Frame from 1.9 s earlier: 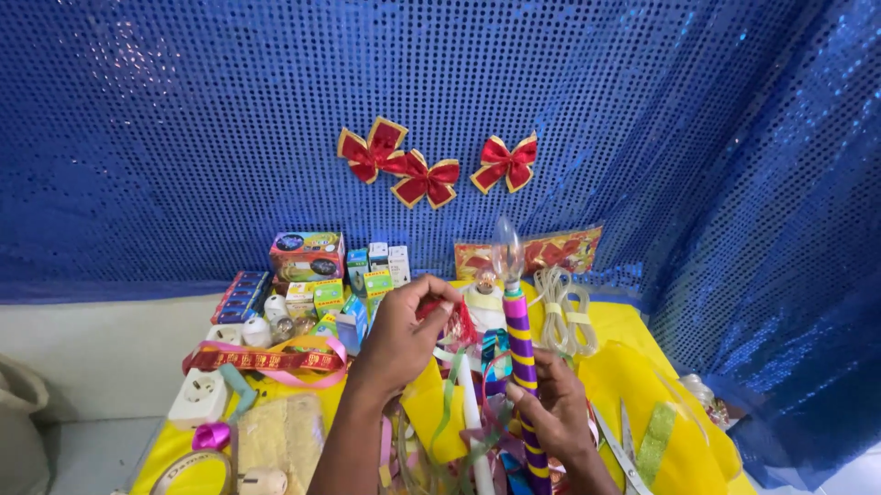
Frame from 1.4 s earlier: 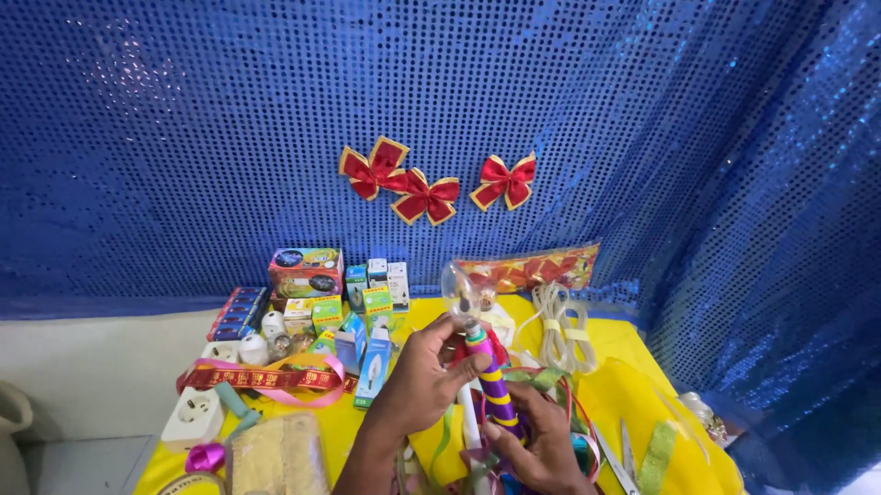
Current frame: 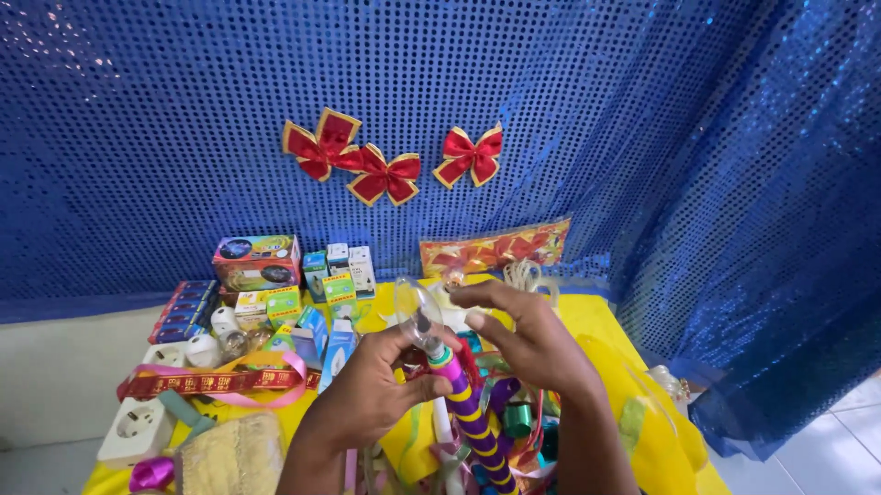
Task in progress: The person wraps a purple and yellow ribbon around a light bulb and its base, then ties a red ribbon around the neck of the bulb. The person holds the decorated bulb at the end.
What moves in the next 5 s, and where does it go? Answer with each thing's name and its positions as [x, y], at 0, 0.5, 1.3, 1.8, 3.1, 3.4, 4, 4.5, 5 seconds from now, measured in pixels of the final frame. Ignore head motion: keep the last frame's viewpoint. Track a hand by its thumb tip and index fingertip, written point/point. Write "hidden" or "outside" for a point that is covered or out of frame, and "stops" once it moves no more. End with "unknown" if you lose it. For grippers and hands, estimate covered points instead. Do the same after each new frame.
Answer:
purple and yellow striped candle lamp with clear bulb: [465, 407] [452, 400] [461, 391] [476, 396] stops
red fringed ribbon: [465, 360] [446, 359] [510, 326] [433, 369] [465, 343] [464, 342] [466, 343] [466, 339] [473, 337]
left hand: [460, 379]/[462, 350] [446, 371]/[450, 342] [455, 342]/[457, 315] [416, 317]/[440, 318] [445, 321]/[455, 313] [440, 317]/[445, 318] [433, 321]/[455, 312] [459, 326]/[461, 316] [460, 332]/[468, 320]
right hand: [466, 316]/[452, 298] [449, 348]/[444, 339] [521, 308]/[514, 309] [453, 358]/[432, 352] [474, 326]/[473, 325] [470, 325]/[475, 326] [473, 320]/[478, 320] [473, 324]/[477, 323] [488, 312]/[495, 309]

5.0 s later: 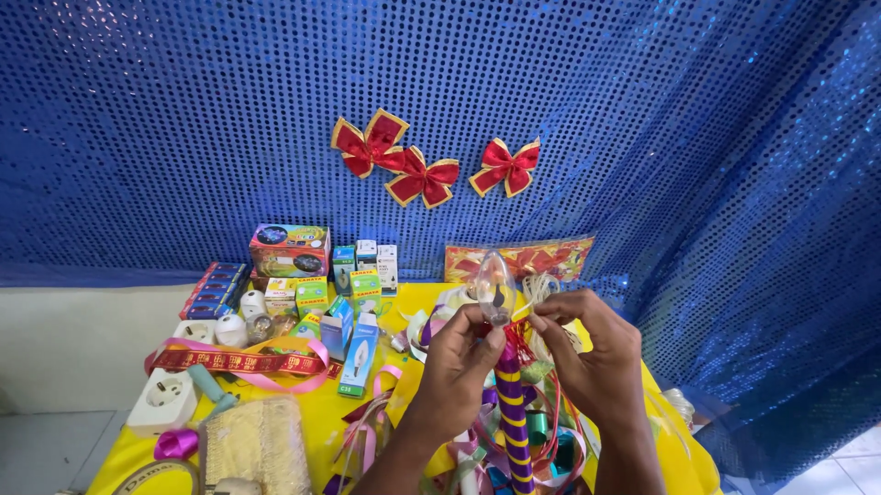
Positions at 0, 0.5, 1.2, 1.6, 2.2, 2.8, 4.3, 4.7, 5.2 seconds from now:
red fringed ribbon: [515, 340] [521, 348] [508, 330] [510, 329] [517, 327] [515, 323] [514, 336] [500, 334] [494, 336]
left hand: [503, 333]/[508, 323] [511, 342]/[516, 332] [502, 332]/[507, 324] [488, 322]/[514, 321] [485, 321]/[452, 284] [494, 330]/[495, 322] [505, 343]/[509, 313] [499, 335]/[494, 315] [478, 328]/[474, 313]
right hand: [532, 317]/[539, 314] [527, 318]/[530, 315] [504, 340]/[498, 314] [498, 337]/[500, 312] [508, 332]/[505, 319] [505, 328]/[504, 315] [516, 312]/[509, 321] [513, 318]/[504, 298] [509, 353]/[512, 362]

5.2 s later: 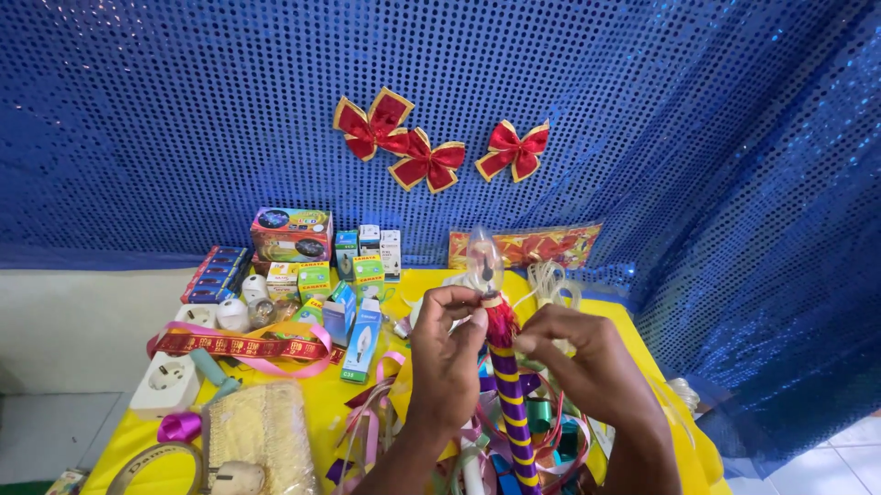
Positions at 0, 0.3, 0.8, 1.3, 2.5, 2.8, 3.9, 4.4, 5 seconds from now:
purple and yellow striped candle lamp with clear bulb: [507, 378] [505, 379] [505, 380] [503, 369] [449, 327] [433, 327] [428, 273] [420, 285] [439, 271]
red fringed ribbon: [500, 323] [501, 328] [502, 328] [501, 321] [435, 280] [417, 277] [430, 206] [421, 218] [452, 197]
left hand: [484, 315]/[480, 300] [492, 309]/[474, 289] [495, 309]/[480, 285] [483, 305]/[498, 296] [467, 303]/[473, 288] [449, 300]/[455, 302] [451, 295]/[446, 296] [436, 308]/[441, 301] [463, 317]/[459, 308]
right hand: [516, 341]/[518, 350] [526, 315]/[523, 308] [518, 328]/[514, 308] [480, 389]/[519, 372] [460, 375]/[458, 355] [459, 410]/[458, 388] [429, 374]/[422, 365] [418, 375]/[410, 337] [429, 401]/[431, 380]

